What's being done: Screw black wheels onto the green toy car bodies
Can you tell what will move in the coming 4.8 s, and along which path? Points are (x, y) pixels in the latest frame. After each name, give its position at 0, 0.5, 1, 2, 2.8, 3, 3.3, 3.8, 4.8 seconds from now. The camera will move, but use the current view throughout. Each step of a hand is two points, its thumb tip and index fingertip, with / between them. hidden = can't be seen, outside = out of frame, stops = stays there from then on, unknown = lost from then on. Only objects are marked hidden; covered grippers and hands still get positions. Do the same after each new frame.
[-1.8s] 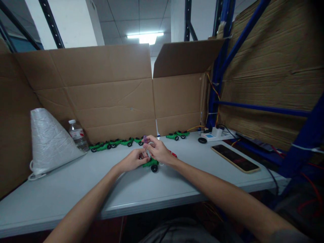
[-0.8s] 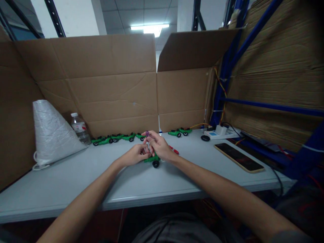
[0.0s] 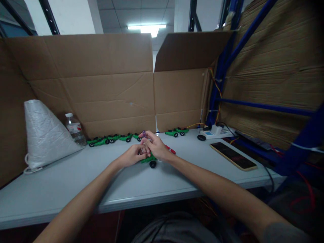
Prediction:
right hand: (142, 139)/(141, 138) (140, 140)/(142, 142) (142, 139)/(141, 139) (143, 138)/(143, 140) (139, 134)/(135, 135) (139, 133)/(135, 137) (138, 133)/(137, 135) (137, 135)/(140, 135) (138, 135)/(140, 135)

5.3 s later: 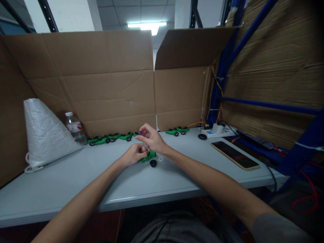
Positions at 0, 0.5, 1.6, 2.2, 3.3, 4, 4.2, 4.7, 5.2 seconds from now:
green toy car body: (149, 156) (149, 155) (150, 155) (150, 156) (151, 156) (149, 152) (148, 152) stops
small purple-handled screwdriver: (142, 136) (142, 137) (144, 137) (143, 137) (142, 135) (157, 131) (158, 138) hidden hidden
right hand: (136, 137)/(140, 133) (140, 134)/(138, 135) (142, 134)/(139, 131) (142, 134)/(137, 135) (138, 137)/(137, 135) (155, 131)/(156, 132) (159, 138)/(160, 138) (160, 142)/(161, 140) (160, 142)/(161, 140)

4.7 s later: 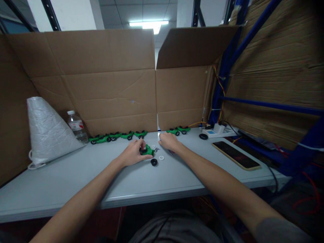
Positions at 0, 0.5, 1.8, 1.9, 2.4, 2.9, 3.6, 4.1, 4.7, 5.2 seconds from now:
green toy car body: (147, 151) (147, 149) (127, 135) (128, 136) (132, 139) (132, 139) (135, 140) stops
small black plastic car part: hidden hidden (141, 150) (143, 151) (145, 150) (145, 144) (148, 136) (149, 138) (150, 135) (146, 137)
left hand: (152, 157)/(145, 150) (150, 153)/(143, 150) (126, 128)/(128, 131) (125, 128)/(129, 132) (125, 128)/(132, 135) (127, 127)/(132, 135) (129, 128)/(134, 136) stops
right hand: (161, 141)/(162, 140) (160, 141)/(162, 140) (143, 151)/(139, 152) (144, 151)/(142, 152) (146, 152)/(145, 152) (144, 143)/(146, 143) (147, 131)/(146, 136) (147, 129)/(147, 141) (148, 127)/(147, 138) (145, 132)/(144, 137)

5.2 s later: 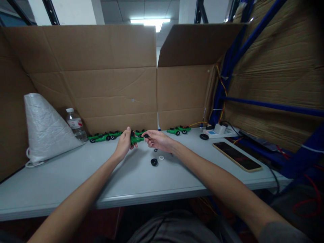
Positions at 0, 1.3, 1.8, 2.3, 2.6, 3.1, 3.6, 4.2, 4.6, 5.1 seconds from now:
green toy car body: (136, 139) (136, 140) (138, 143) (138, 143) (138, 143) (138, 143) (138, 143) (138, 138) (142, 136) (142, 134)
small black plastic car part: (146, 136) (142, 138) (141, 140) (142, 140) (141, 140) (142, 140) (141, 140) (143, 137) (145, 136) (147, 135)
left hand: (131, 127)/(135, 135) (132, 128)/(136, 136) (139, 132)/(138, 138) (136, 131)/(139, 138) (138, 132)/(137, 138) (137, 131)/(138, 138) (137, 132)/(137, 139) (138, 132)/(137, 135) (143, 136)/(141, 133) (146, 139)/(144, 130)
right hand: (145, 131)/(144, 136) (144, 139)/(143, 138) (142, 145)/(140, 144) (144, 142)/(143, 141) (143, 145)/(144, 144) (145, 142)/(145, 142) (144, 144)/(144, 144) (145, 138)/(145, 139) (146, 133)/(149, 135) (146, 133)/(150, 137)

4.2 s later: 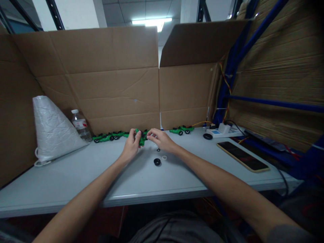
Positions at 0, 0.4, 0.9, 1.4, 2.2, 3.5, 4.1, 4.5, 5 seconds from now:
green toy car body: (141, 138) (145, 136) (145, 134) stops
small black plastic car part: (146, 137) (148, 136) (150, 135) (151, 134) (152, 133) (151, 131) stops
left hand: (141, 132)/(140, 135) (147, 135)/(144, 133) (149, 139)/(147, 130) (150, 141)/(148, 130) (151, 141)/(150, 129) (150, 141)/(150, 132) stops
right hand: (148, 138)/(148, 138) (149, 133)/(152, 135) (149, 133)/(153, 137) (151, 132)/(154, 136) (151, 129)/(154, 134) (152, 132)/(152, 135) stops

